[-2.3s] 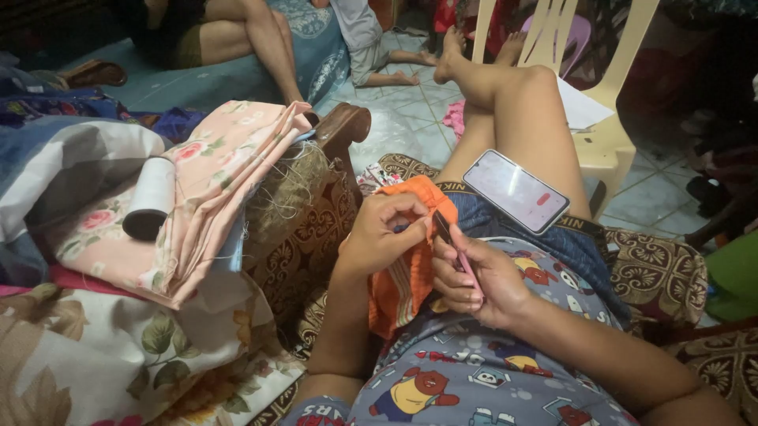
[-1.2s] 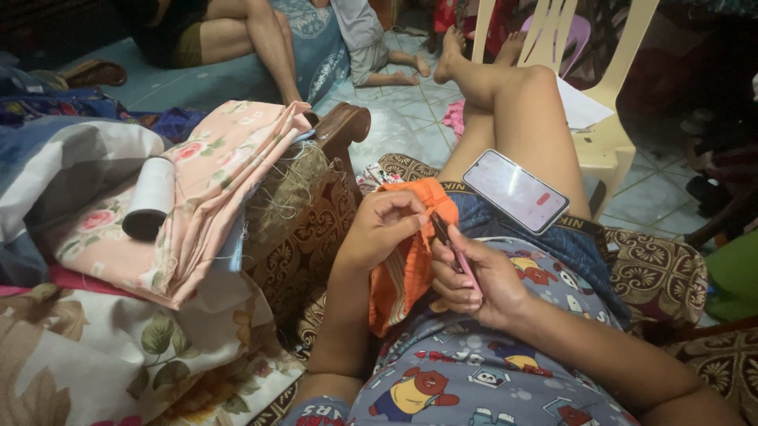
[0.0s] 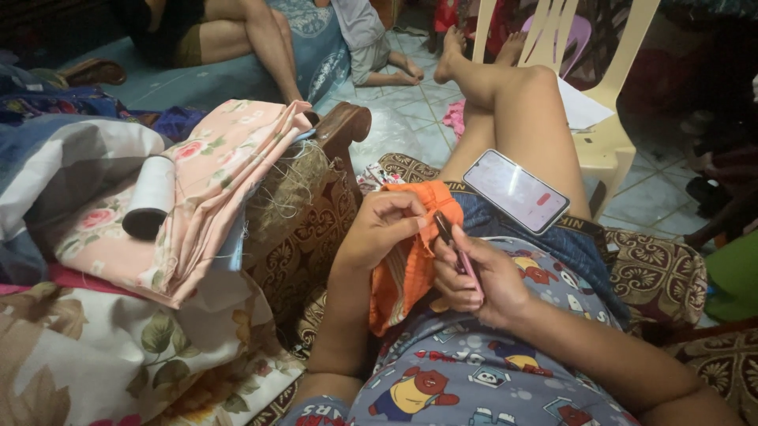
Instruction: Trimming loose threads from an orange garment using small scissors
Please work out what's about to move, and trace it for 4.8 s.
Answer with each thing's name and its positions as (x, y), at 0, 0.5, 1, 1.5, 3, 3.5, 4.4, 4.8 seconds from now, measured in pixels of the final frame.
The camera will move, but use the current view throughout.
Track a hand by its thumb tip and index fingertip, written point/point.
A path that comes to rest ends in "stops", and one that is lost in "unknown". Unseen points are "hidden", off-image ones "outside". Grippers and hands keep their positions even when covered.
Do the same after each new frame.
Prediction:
orange garment: (407, 256) (409, 256) (410, 253) (411, 254) (410, 254) (410, 252) (404, 260) (419, 204)
small pink thread snips: (459, 253) (460, 250) (461, 250) (460, 250) (465, 248) (467, 249) (468, 230) (481, 220)
left hand: (433, 224)/(429, 229) (432, 226)/(429, 232) (429, 219)/(428, 225) (427, 217)/(427, 225) (432, 223)/(429, 227) (426, 220)/(420, 226) (413, 222)/(420, 177) (445, 233)/(451, 226)
right hand: (456, 221)/(450, 257) (456, 221)/(454, 255) (461, 217)/(454, 256) (459, 219)/(449, 255) (462, 215)/(458, 252) (468, 214)/(456, 255) (425, 235)/(436, 232) (445, 220)/(451, 219)

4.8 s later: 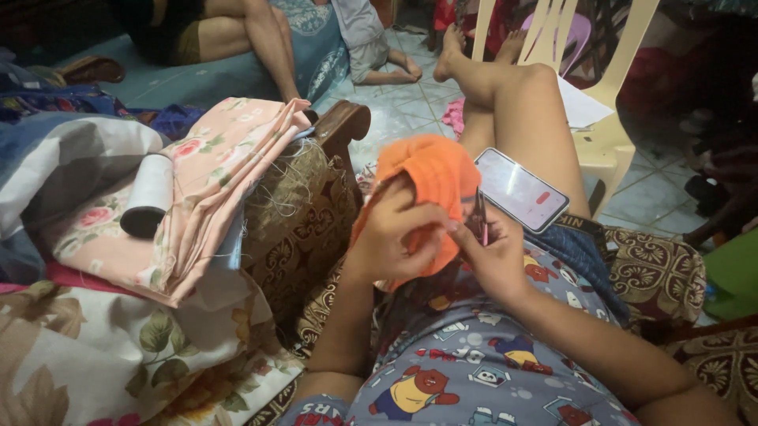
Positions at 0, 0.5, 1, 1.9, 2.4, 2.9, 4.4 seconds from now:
orange garment: (420, 204) (422, 225) (430, 219) (422, 232) stops
small pink thread snips: (482, 220) (472, 220) (471, 219) (472, 255) (456, 250) (461, 245) (459, 238)
left hand: (447, 232)/(452, 226) (438, 220)/(422, 210) (436, 211)/(430, 213) (431, 223)/(425, 219) (434, 219)/(430, 216) (437, 200)/(432, 207) (439, 208)/(432, 212)
right hand: (446, 220)/(452, 218) (437, 218)/(437, 211) (447, 213)/(454, 216) (432, 250)/(436, 235) (429, 278)/(424, 259) (461, 209)/(446, 253) (457, 206)/(457, 245)

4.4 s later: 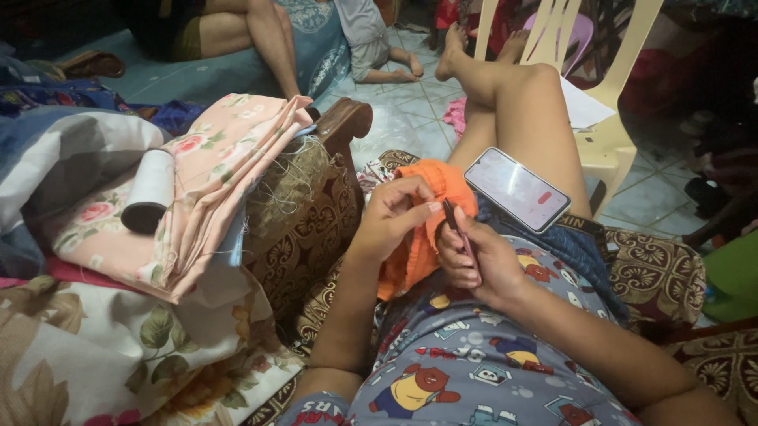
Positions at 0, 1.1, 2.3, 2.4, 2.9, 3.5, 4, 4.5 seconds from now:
small pink thread snips: (461, 237) (460, 241) (479, 210) (474, 211) (477, 208) (475, 211) (478, 209) (467, 247)
left hand: (441, 206)/(434, 210) (441, 205)/(431, 202) (430, 205)/(438, 201) (433, 210)/(438, 209) (450, 219)/(423, 204) (436, 212)/(428, 204) (426, 223)/(427, 223) (431, 210)/(428, 214)
right hand: (459, 205)/(458, 244) (456, 209)/(443, 248) (438, 221)/(453, 204) (438, 223)/(447, 214) (449, 217)/(449, 210) (446, 215)/(444, 199) (447, 214)/(447, 205) (475, 211)/(449, 252)

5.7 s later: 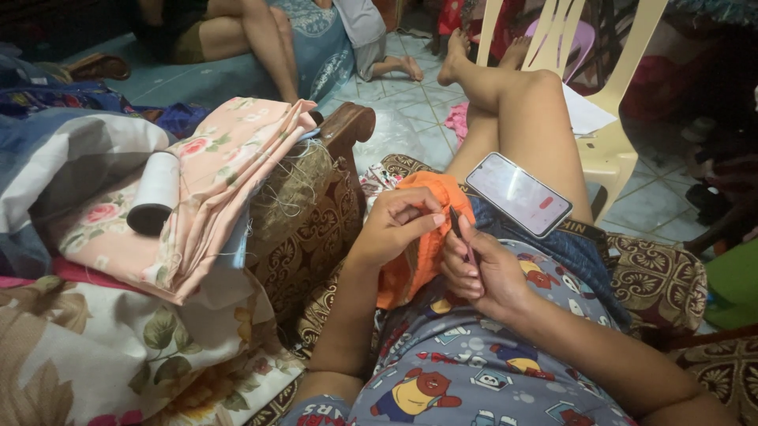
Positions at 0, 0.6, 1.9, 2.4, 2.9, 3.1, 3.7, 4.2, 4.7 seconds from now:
small pink thread snips: (467, 247) (466, 245) (464, 247) (464, 243) (462, 242) (503, 212) (480, 219) (494, 221) (480, 214)
left hand: (445, 218)/(444, 219) (438, 216)/(434, 218) (433, 215)/(434, 214) (440, 219)/(440, 219) (434, 222)/(432, 222) (435, 232)/(438, 232) (455, 235)/(423, 226) (451, 228)/(443, 224) (432, 226)/(431, 221)
right hand: (463, 213)/(461, 252) (467, 211)/(459, 251) (465, 215)/(461, 253) (464, 212)/(462, 251) (465, 215)/(462, 253) (463, 225)/(478, 225) (450, 227)/(450, 221) (464, 219)/(465, 213) (442, 217)/(451, 211)

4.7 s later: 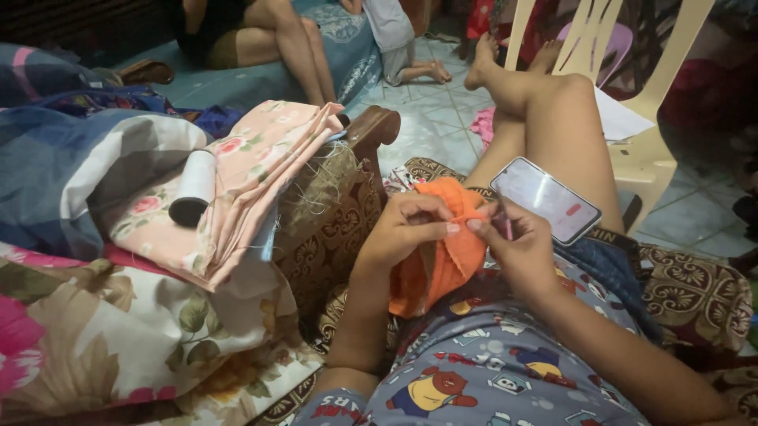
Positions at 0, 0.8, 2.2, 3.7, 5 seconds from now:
small pink thread snips: (505, 219) (496, 248) (492, 248) (488, 248) (495, 247)
left hand: (456, 230)/(454, 224) (465, 217)/(462, 219) (476, 221)/(473, 221) (465, 218)/(461, 218) (464, 217)/(460, 218)
right hand: (466, 221)/(475, 215) (506, 214)/(487, 253) (497, 219)/(490, 255) (491, 222)/(483, 260) (501, 219)/(489, 257)

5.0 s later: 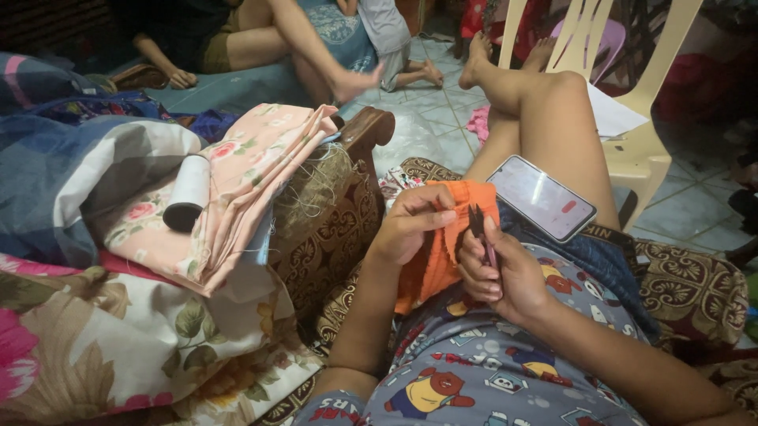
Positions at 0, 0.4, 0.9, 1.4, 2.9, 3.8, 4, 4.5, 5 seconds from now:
orange garment: (439, 246) (440, 246) (441, 246) (440, 246) (441, 248) (430, 247) (438, 232) (449, 227) (443, 232)
small pink thread snips: (486, 244) (487, 242) (486, 242) (487, 241) (484, 244) (492, 217) (495, 213) (498, 217) (491, 224)
left hand: (454, 215)/(451, 216) (461, 216)/(457, 217) (462, 218)/(457, 219) (458, 220)/(455, 219) (456, 223)/(454, 221) (429, 198)/(420, 174) (431, 199)/(439, 200) (452, 208)/(454, 212) (462, 231)/(443, 214)
right hand: (490, 216)/(480, 254) (491, 216)/(482, 253) (488, 216)/(485, 252) (489, 213)/(483, 252) (486, 214)/(483, 252) (450, 222)/(457, 220) (459, 221)/(466, 219) (464, 223)/(472, 219) (460, 222)/(463, 215)

